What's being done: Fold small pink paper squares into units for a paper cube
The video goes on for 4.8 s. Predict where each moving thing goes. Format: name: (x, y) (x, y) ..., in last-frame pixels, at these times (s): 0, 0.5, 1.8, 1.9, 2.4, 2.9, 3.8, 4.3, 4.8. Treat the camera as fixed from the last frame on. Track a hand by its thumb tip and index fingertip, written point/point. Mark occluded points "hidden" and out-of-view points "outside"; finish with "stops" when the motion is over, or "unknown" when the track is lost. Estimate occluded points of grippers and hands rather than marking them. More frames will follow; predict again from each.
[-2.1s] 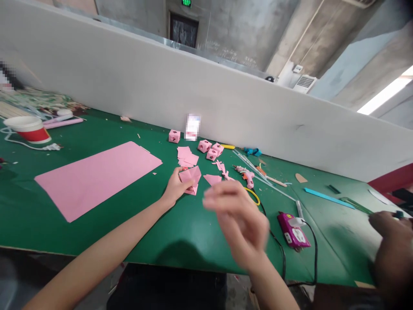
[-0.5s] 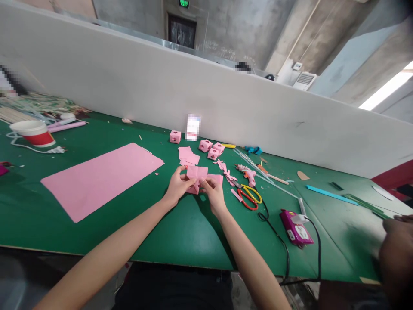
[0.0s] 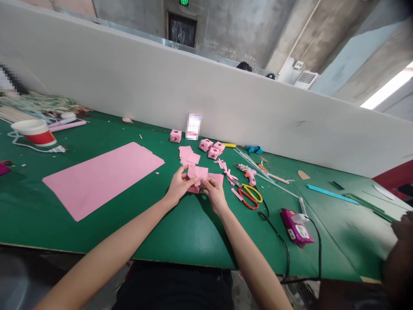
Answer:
left hand: (199, 178)/(192, 167) (200, 177)/(192, 169) (200, 179)/(192, 168) (200, 180)/(192, 168) (200, 180)/(194, 168) (200, 180)/(195, 168) (201, 182)/(196, 169) (202, 183)/(197, 170) (203, 186)/(199, 173)
right hand: (201, 178)/(201, 183) (198, 179)/(199, 186) (213, 174)/(210, 177) (213, 174)/(210, 177) (208, 178)/(206, 177) (203, 180)/(203, 178) (203, 179)/(202, 179) (205, 178)/(205, 180) (207, 177)/(206, 181)

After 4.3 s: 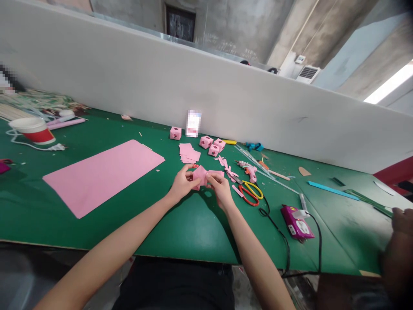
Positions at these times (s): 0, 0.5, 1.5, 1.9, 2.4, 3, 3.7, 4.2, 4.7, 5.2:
right hand: (206, 175)/(205, 176) (207, 174)/(207, 177) (202, 178)/(203, 185) (202, 179)/(202, 185) (203, 178)/(203, 184) (198, 183)/(201, 187) (193, 182)/(195, 187) (211, 173)/(208, 171) (209, 175)/(206, 174) (204, 177)/(202, 178)

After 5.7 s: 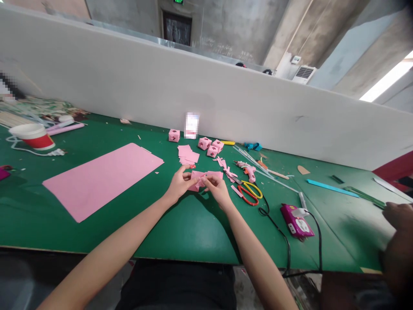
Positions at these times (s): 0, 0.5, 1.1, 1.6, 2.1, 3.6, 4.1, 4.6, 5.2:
right hand: (201, 178)/(201, 181) (203, 178)/(203, 179) (205, 178)/(205, 181) (210, 174)/(208, 181) (206, 176)/(207, 180) (206, 176)/(207, 179) (206, 175)/(207, 181) (203, 177)/(204, 183) (206, 175)/(207, 180)

